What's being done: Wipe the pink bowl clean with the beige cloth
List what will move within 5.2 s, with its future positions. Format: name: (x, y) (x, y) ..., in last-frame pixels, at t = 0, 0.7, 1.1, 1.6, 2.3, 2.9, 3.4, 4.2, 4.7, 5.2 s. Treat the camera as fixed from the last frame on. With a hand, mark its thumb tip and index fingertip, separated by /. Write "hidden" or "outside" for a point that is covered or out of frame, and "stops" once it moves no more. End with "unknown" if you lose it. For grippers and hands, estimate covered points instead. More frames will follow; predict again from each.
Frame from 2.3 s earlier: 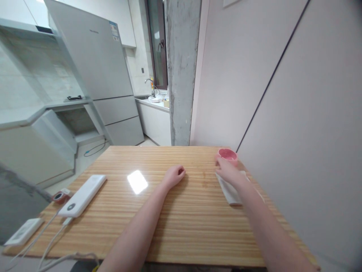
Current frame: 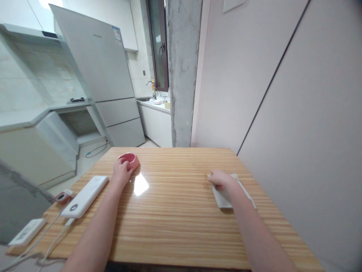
pink bowl: (128, 162) (127, 163) (127, 163) (127, 163) (128, 161) (187, 165) (186, 167) (185, 169) (186, 165) (183, 171)
beige cloth: (229, 193) (120, 194) (115, 194) (115, 194) (115, 194) (115, 194) (115, 194) (141, 194) (186, 179) (188, 162)
left hand: (135, 166)/(130, 163) (114, 187)/(110, 174) (179, 170)/(178, 174) (193, 171)/(196, 172) (136, 163)/(134, 163) (188, 175)/(189, 176) (186, 181)/(189, 173) (131, 187)/(123, 176) (177, 168)/(177, 166) (180, 168)/(180, 169)
right hand: (208, 180)/(208, 180) (188, 167)/(190, 169) (190, 164)/(189, 164) (186, 168)/(184, 166) (194, 161)/(189, 161) (194, 163)/(193, 157) (192, 165)/(191, 159) (192, 166)/(190, 160) (179, 175)/(181, 162) (182, 177)/(180, 170)

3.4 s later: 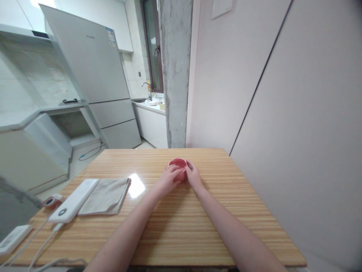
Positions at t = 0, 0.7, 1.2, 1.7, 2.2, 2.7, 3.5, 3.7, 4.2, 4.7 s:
pink bowl: (178, 168) (178, 170) (178, 166) (176, 172) (177, 167) (170, 163) (173, 162) (169, 163) stops
beige cloth: (106, 196) (132, 196) (172, 179) (177, 163) (179, 170) (175, 170) (177, 170) (173, 172) stops
left hand: (178, 182)/(181, 174) (123, 189)/(115, 179) (168, 169)/(168, 167) (173, 169)/(173, 170) (174, 166)/(172, 161) (170, 164)/(164, 154) (173, 163)/(166, 159) (171, 165)/(168, 160) (170, 164)/(164, 156) (170, 164)/(163, 155)
right hand: (185, 166)/(184, 160) (185, 166)/(184, 161) (171, 176)/(174, 163) (175, 177)/(173, 171) (175, 181)/(176, 173) (175, 176)/(172, 173) (175, 175)/(170, 171) (175, 176)/(170, 173) (174, 177)/(168, 171) (172, 177)/(167, 172)

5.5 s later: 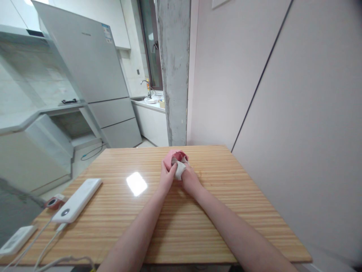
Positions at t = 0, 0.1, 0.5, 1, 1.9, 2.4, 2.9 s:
beige cloth: (180, 169) (177, 169) (177, 170) (174, 169) (183, 162) (179, 166) (176, 169)
right hand: (177, 170)/(173, 166) (175, 173)/(171, 170) (175, 175)/(170, 168) (175, 176)/(169, 170) (181, 169)/(180, 168) (180, 171)/(180, 169) (176, 175)/(177, 172)

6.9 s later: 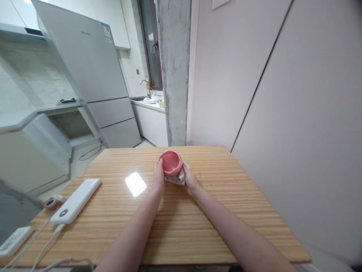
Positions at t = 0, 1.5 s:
pink bowl: (171, 163) (163, 159)
left hand: (165, 158)/(166, 157) (157, 159)/(158, 155)

